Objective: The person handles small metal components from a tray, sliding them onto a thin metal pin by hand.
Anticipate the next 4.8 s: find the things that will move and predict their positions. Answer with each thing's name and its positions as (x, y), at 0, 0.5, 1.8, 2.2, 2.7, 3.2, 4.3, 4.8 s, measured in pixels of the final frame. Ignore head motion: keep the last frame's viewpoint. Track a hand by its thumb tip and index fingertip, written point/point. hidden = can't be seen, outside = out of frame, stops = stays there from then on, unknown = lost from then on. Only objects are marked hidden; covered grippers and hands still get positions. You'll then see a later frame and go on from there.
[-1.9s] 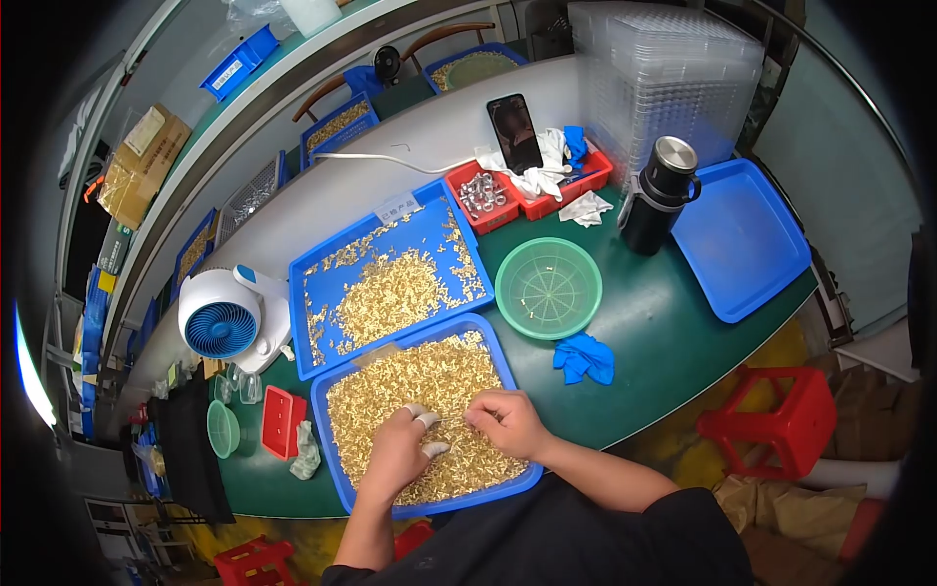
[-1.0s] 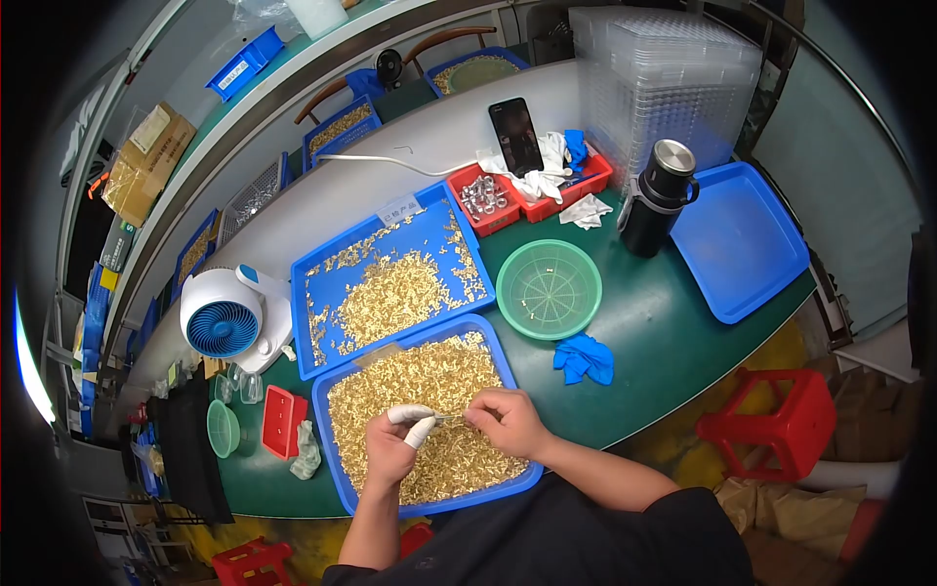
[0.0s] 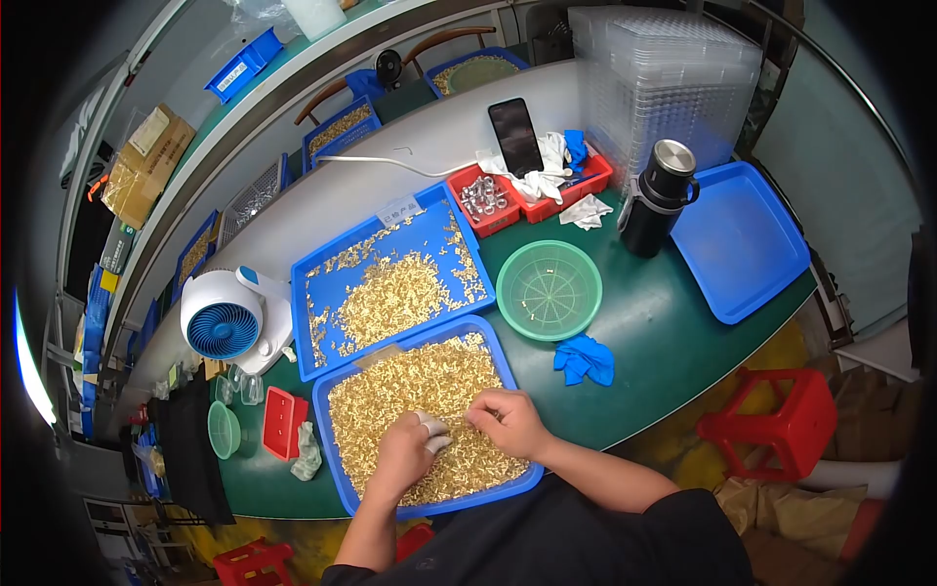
left hand: (453, 441)/(445, 425) (439, 423)/(438, 412) (429, 420)/(425, 407) (436, 424)/(433, 413) (438, 421)/(433, 412) (445, 419)/(440, 414) (453, 423)/(449, 415) (448, 428)/(445, 419)

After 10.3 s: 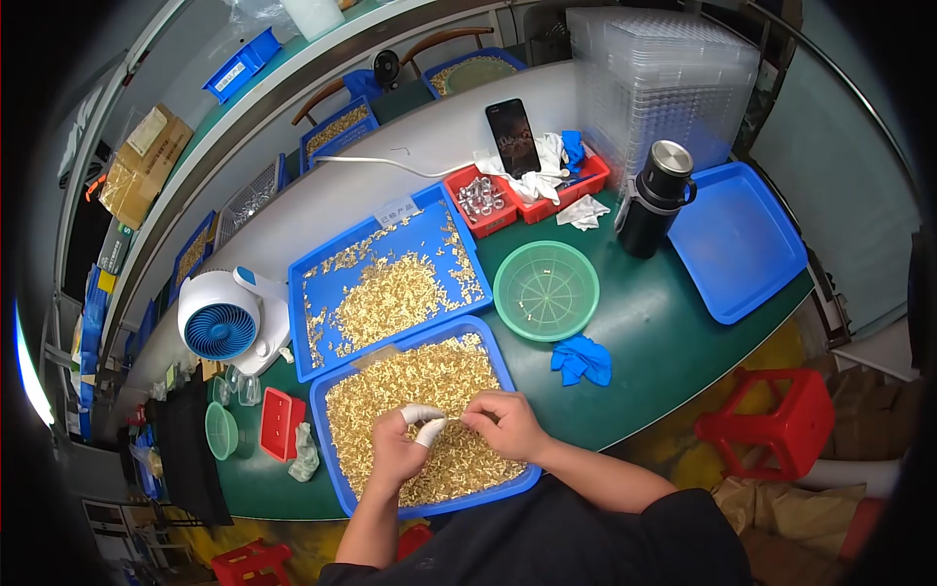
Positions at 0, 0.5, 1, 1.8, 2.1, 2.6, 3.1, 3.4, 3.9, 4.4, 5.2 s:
left hand: (442, 421)/(439, 417) (447, 421)/(444, 418) (354, 327)/(334, 305) (446, 423)/(445, 416) (453, 423)/(452, 415) (403, 379)/(400, 370) (427, 453)/(414, 425) (437, 434)/(431, 423) (428, 421)/(425, 414) stops

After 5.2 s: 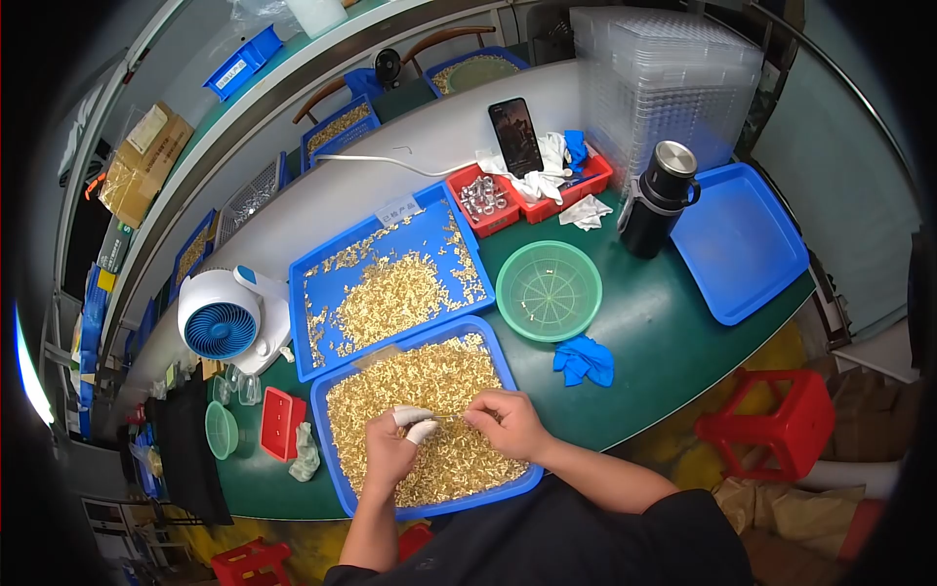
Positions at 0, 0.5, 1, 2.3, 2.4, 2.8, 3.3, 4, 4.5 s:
left hand: (433, 425)/(430, 417) (434, 420)/(433, 414) (445, 420)/(440, 418) (433, 420)/(430, 411) (434, 419)/(431, 411) (461, 430)/(453, 414) (442, 428)/(436, 425) (431, 422)/(427, 409) (435, 422)/(431, 413)

